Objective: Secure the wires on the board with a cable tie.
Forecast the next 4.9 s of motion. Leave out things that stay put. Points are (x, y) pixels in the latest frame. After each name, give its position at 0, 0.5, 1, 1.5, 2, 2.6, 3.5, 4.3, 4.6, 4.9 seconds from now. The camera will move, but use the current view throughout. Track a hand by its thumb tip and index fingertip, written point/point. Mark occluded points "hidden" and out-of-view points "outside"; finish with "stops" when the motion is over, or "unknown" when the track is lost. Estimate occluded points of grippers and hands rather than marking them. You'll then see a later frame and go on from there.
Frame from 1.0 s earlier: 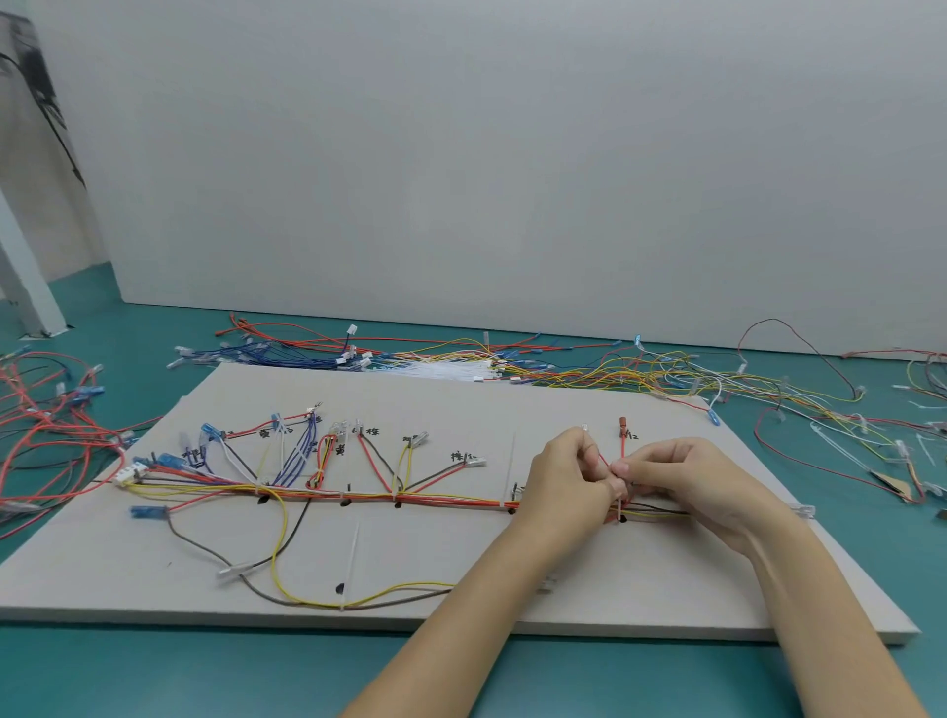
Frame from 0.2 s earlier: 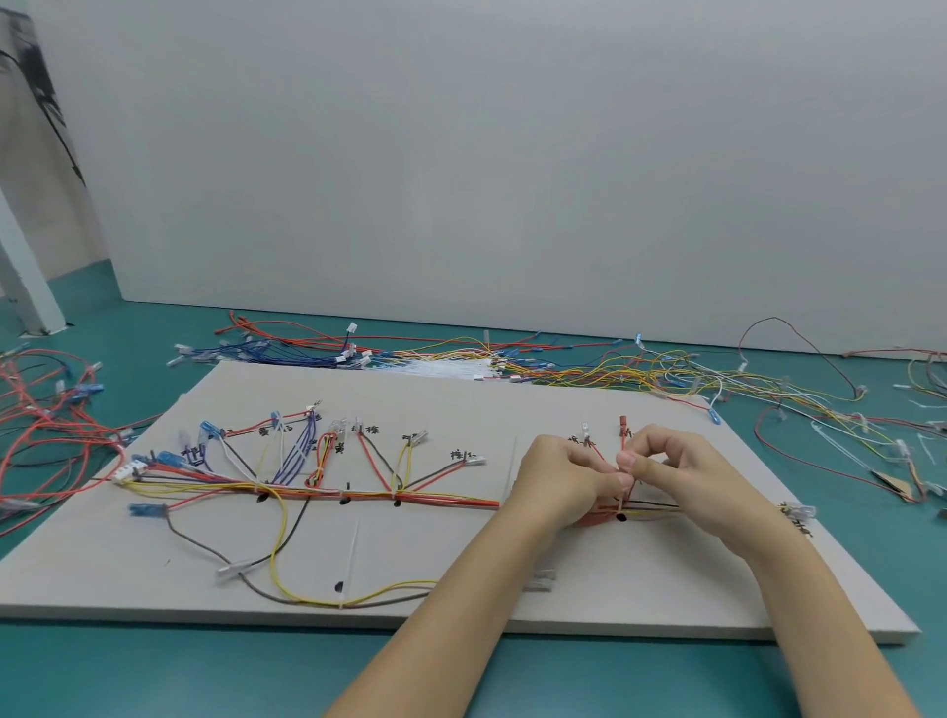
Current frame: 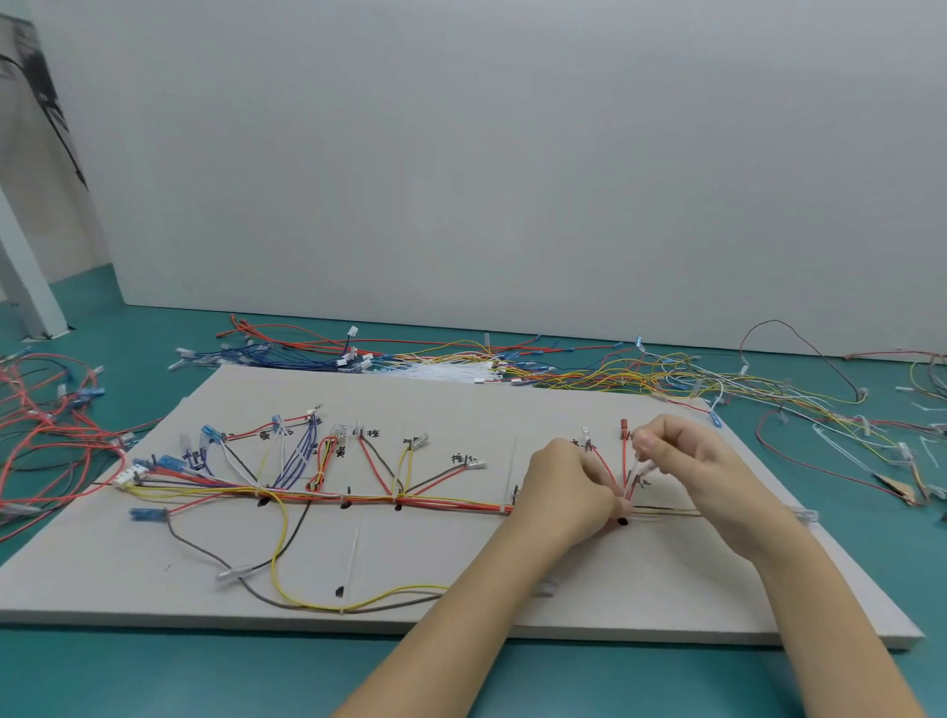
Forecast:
multicolored wire harness: (407, 502) (407, 502) (401, 507) (407, 498) (406, 494) (404, 495) (401, 496) (387, 430) (391, 441) (393, 448)
white cable tie: (629, 487) (625, 483) (620, 492) (618, 496) (619, 463) hidden hidden hidden hidden hidden
left hand: (633, 502)/(625, 498) (606, 500)/(617, 501) (493, 505)/(489, 443) (479, 484)/(468, 490) (487, 477)/(473, 484) (524, 475)/(515, 486) (365, 494)/(357, 497) (300, 497)/(269, 432) (295, 499)/(286, 459) (265, 507)/(273, 485)
right hand: (632, 435)/(633, 455) (631, 436)/(631, 462) (616, 515)/(605, 507) (617, 510)/(617, 511) (623, 472)/(616, 468) (726, 442)/(687, 431) (436, 480)/(432, 485) (421, 413)/(416, 419) (425, 425)/(420, 432) (428, 434)/(423, 439)

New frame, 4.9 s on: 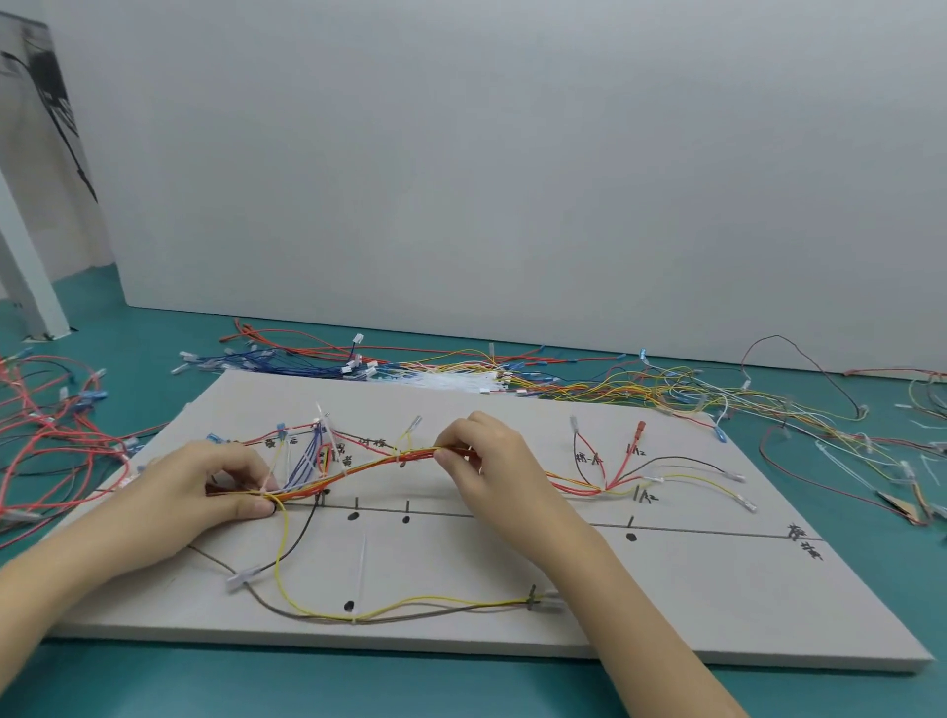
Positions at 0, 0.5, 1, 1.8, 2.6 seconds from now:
multicolored wire harness: (400, 457) (365, 419) (467, 307) (507, 427) (767, 398)
left hand: (272, 516)/(281, 494) (258, 394)/(260, 385) (390, 307)/(385, 300) (490, 359)/(494, 361) (396, 425)/(416, 408)
right hand: (439, 446)/(434, 451) (430, 441)/(421, 441) (535, 372)/(520, 378) (411, 485)/(414, 496) (779, 387)/(794, 365)

